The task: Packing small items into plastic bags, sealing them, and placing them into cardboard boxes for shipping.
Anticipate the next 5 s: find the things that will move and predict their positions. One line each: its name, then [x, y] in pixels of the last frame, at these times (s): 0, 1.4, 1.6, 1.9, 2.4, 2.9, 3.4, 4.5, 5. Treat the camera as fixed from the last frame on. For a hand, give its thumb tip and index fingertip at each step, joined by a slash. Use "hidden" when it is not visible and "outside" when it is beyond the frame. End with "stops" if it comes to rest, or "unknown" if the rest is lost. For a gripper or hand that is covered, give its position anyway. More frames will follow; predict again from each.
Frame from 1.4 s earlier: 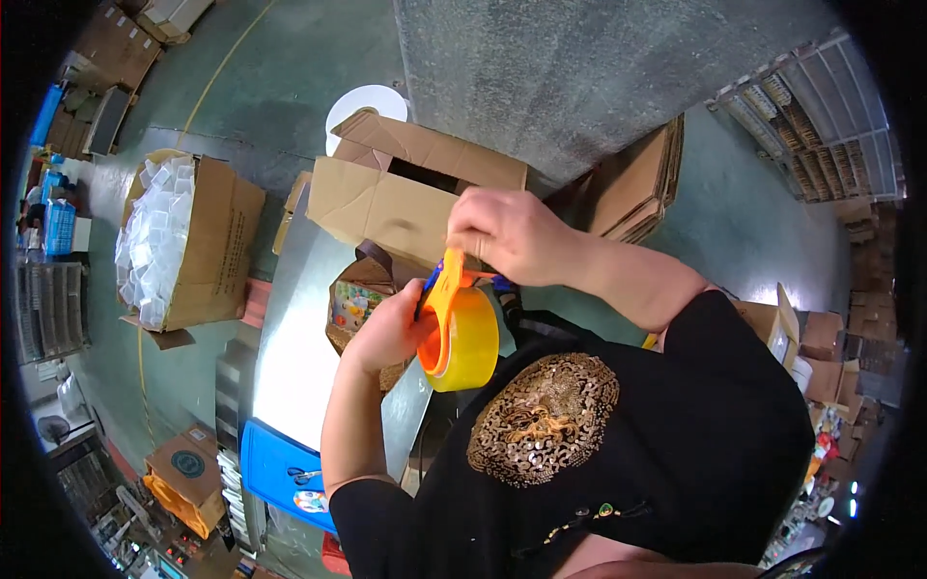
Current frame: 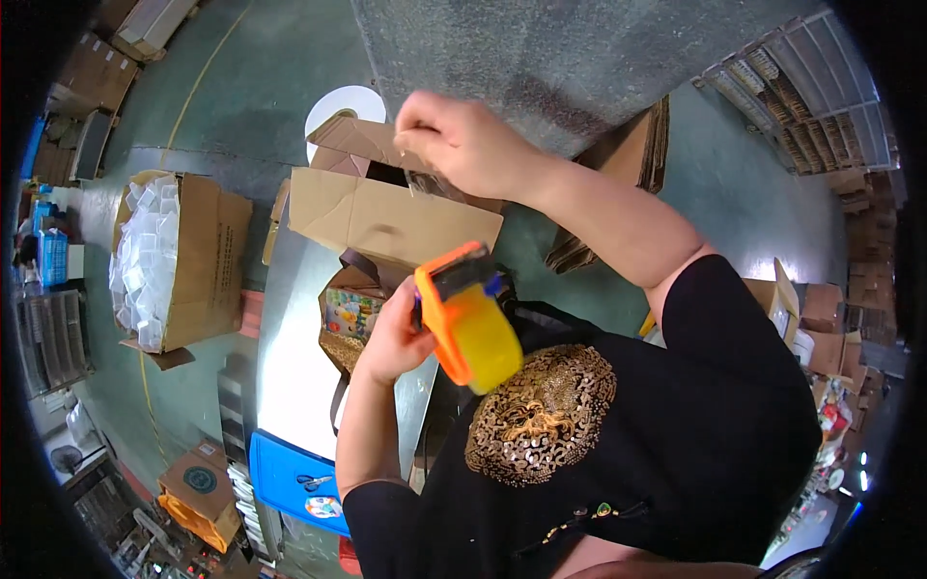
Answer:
orange tape dispenser with yellow tape: [469, 321] [412, 194] [499, 204] [603, 340] hidden hidden hidden hidden hidden
scrap of clear tape: [424, 181] [565, 359] [610, 372] [666, 387] [731, 402] [676, 394] hidden hidden hidden
large empty open cardboard box: hidden [680, 528] [680, 528] [680, 528] [680, 528] [704, 523] [709, 539] [698, 564] outside
left hand: [447, 326]/[442, 277] [380, 188]/[378, 172] [507, 189]/[488, 203] [677, 341]/[678, 328] [726, 402]/[728, 399] [676, 394]/[677, 392] [625, 493]/[631, 496] [616, 461]/[618, 465] [600, 534]/[598, 533]
right hand: [404, 144]/[412, 142] [569, 335]/[570, 337] [629, 356]/[627, 358] [710, 369]/[709, 366] [740, 485]/[746, 486] [726, 534]/[723, 536] [745, 569]/[738, 573] [714, 514]/[713, 520] outside

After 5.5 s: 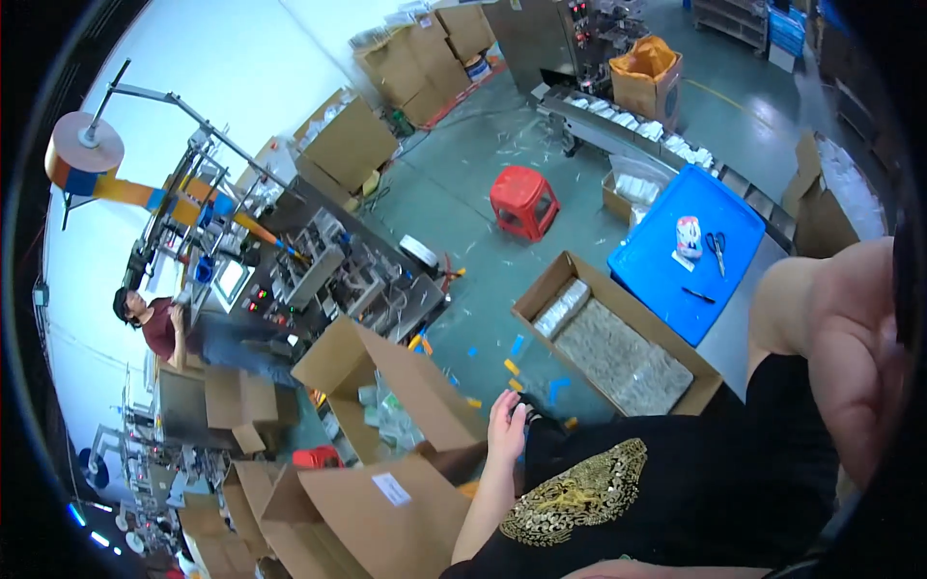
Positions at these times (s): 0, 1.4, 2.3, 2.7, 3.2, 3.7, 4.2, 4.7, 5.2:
red plastic stool: [523, 203] [523, 203] [523, 203] [523, 203] [563, 209] [571, 211] [575, 191] stops
left hand: [522, 405]/[514, 391] [419, 192]/[420, 199] [476, 154]/[475, 152] [502, 126]/[503, 126] [582, 146]/[589, 140] [594, 145]/[604, 137] [617, 180]/[634, 172] [622, 174]/[623, 180] [623, 170]/[635, 163]
right hand: [794, 285]/[776, 227] [517, 222]/[525, 226] [528, 197]/[530, 197] [576, 202]/[578, 208] [563, 199]/[567, 200] [572, 208]/[573, 211] [641, 178]/[643, 176] [629, 189]/[629, 190] [600, 109]/[616, 119]

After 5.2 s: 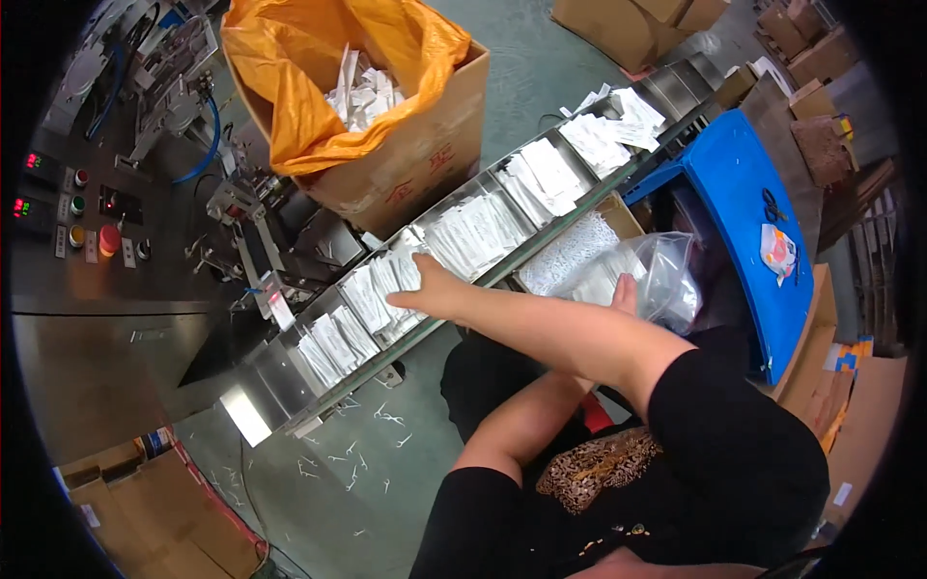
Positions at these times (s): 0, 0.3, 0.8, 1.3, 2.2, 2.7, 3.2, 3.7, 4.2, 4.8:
clear plastic bag of white packets: [640, 281] [615, 291] [627, 292] [641, 280] [588, 279] [608, 265] [626, 278] stops
bunch of white paper packets: [388, 289] [388, 294] [378, 297] [424, 260] [584, 270] hidden hidden hidden hidden hidden
bunch of white paper packets: hidden hidden hidden [379, 308] [379, 308] [379, 308] [379, 308] [365, 312] [365, 310] [459, 400]
left hand: [632, 315]/[636, 280] [623, 327]/[617, 279] [625, 333]/[617, 280] [621, 315]/[631, 290] [592, 334]/[586, 282] [603, 316]/[599, 263] [642, 364]/[641, 331] [364, 317]/[322, 316] [330, 297]/[346, 291] [389, 403]/[396, 356]
right hand: [393, 301]/[417, 256] [358, 299]/[412, 245] [366, 314]/[388, 260] [420, 258]/[413, 228] [557, 312]/[574, 255] [593, 247]/[593, 239] [437, 281]/[433, 255] [364, 326]/[373, 276] [336, 302]/[345, 295] [457, 423]/[431, 337]

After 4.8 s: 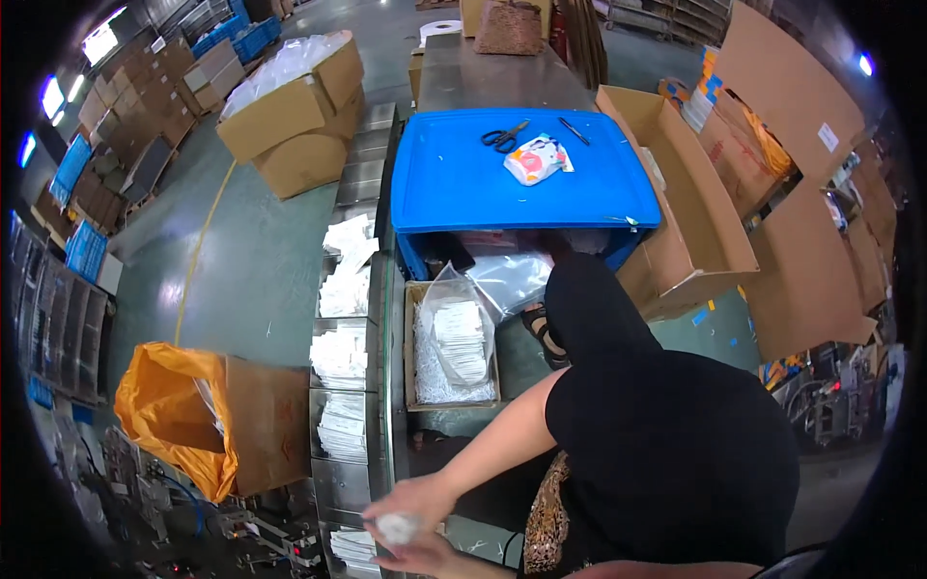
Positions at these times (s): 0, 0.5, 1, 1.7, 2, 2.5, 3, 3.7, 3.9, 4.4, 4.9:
clear plastic bag of white packets: [458, 330] [458, 330] [458, 323] [439, 328] [452, 327] [452, 322] [448, 338] [452, 327] [457, 326] [439, 330] [445, 333]
bunch of white paper packets: [395, 528] [416, 341] [437, 329] hidden hidden hidden hidden hidden hidden hidden hidden
bunch of white paper packets: [343, 426] [343, 426] [343, 426] [352, 435] [350, 442] [343, 406] [441, 329] [450, 320] hidden hidden hidden
left hand: [386, 555]/[369, 528] [436, 410]/[428, 393] [478, 367]/[440, 351] [464, 354]/[429, 347] [469, 345]/[440, 344] [473, 351]/[445, 338] [461, 367]/[423, 359] [476, 369]/[435, 355] [477, 369]/[435, 355] [455, 352]/[435, 343] [465, 352]/[434, 346]
right hand: [425, 536]/[363, 507] [436, 379]/[405, 340] [449, 373]/[443, 356] [342, 449]/[330, 395] [353, 457]/[332, 411] [340, 409]/[326, 381] [458, 331]/[433, 296] [467, 347]/[457, 345] [469, 356]/[472, 353] [368, 441]/[337, 415] [332, 458]/[343, 426]

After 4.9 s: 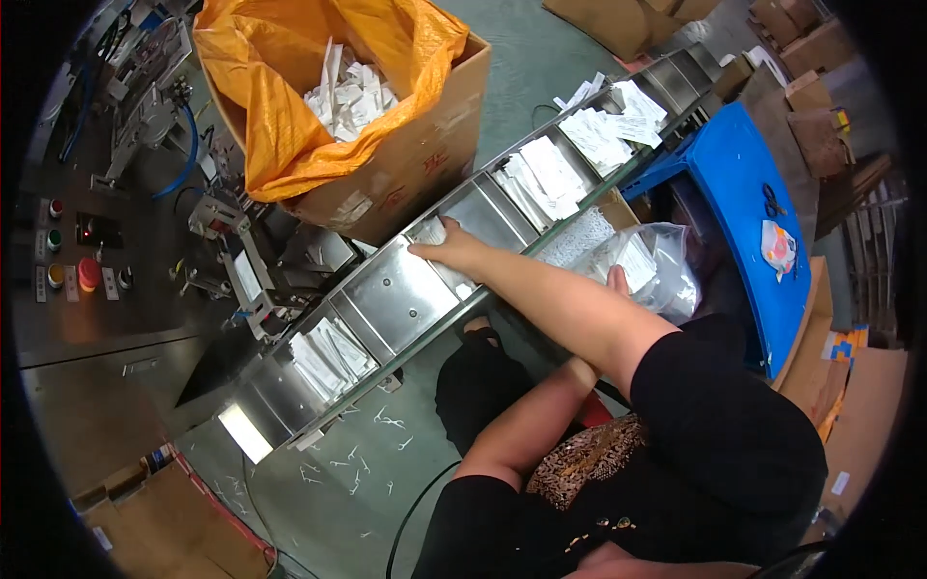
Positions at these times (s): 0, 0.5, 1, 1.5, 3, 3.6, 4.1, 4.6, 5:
bunch of white paper packets: [440, 252] [647, 256] hidden hidden hidden hidden hidden hidden hidden
bunch of white paper packets: [637, 110] [637, 110] [637, 110] [622, 101] [619, 96] [638, 239] [638, 248] hidden hidden
bunch of white paper packets: hidden hidden hidden hidden hidden [641, 109] [641, 109] [640, 107] [613, 121]
left hand: [645, 305]/[624, 268] [623, 304]/[603, 262] [627, 315]/[613, 268] [634, 316]/[619, 271] [631, 316]/[612, 270] [621, 295]/[596, 254] [630, 328]/[615, 279] [639, 325]/[624, 276] [637, 324]/[619, 277]
right hand: [413, 251]/[442, 227] [647, 283]/[631, 244] [636, 215]/[637, 207] [624, 133]/[631, 121] [626, 112]/[626, 83] [655, 258]/[663, 213] [615, 299]/[618, 236] [636, 114]/[640, 101] [605, 117]/[608, 120]

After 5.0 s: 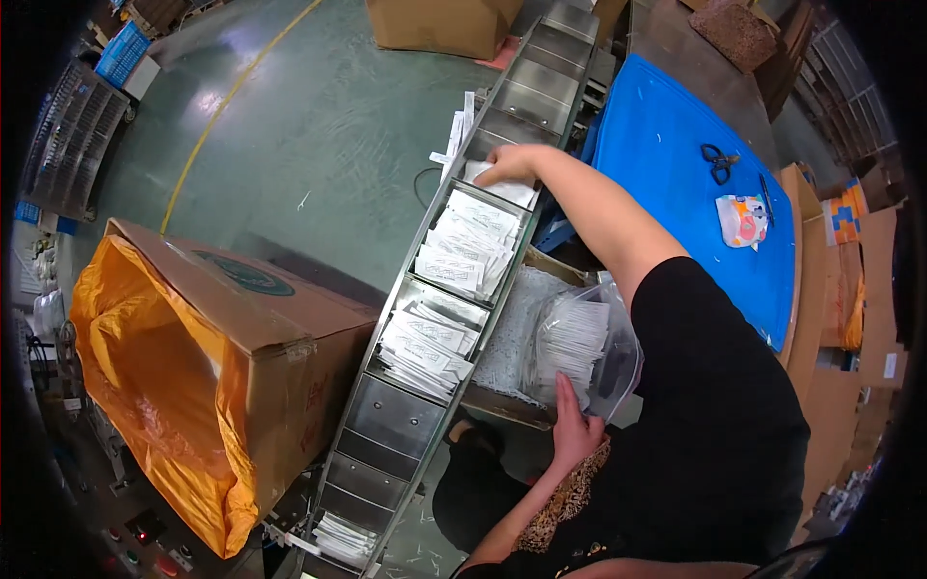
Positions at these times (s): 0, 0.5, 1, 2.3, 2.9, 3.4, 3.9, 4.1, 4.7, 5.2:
bunch of white paper packets: [497, 181] [496, 164] [571, 321] hidden hidden hidden hidden hidden hidden hidden
bunch of white paper packets: [469, 243] [469, 243] [469, 243] [469, 243] [467, 248] [520, 134] [577, 318] [584, 316] hidden hidden
left hand: [597, 412]/[564, 373] [597, 409]/[565, 370] [589, 425]/[557, 389] [588, 421]/[559, 386] [594, 419]/[564, 380] [589, 412]/[555, 374] [576, 390]/[533, 354] [592, 409]/[558, 371] [587, 417]/[551, 383] [596, 418]/[558, 381]
right hand: [484, 183]/[495, 171] [507, 194]/[493, 168] [570, 343]/[565, 296] [556, 296]/[557, 282] [455, 274]/[456, 203] [518, 138]/[531, 87] [595, 334]/[579, 270] [584, 350]/[568, 283] [565, 323]/[535, 281] [483, 179]/[502, 171]

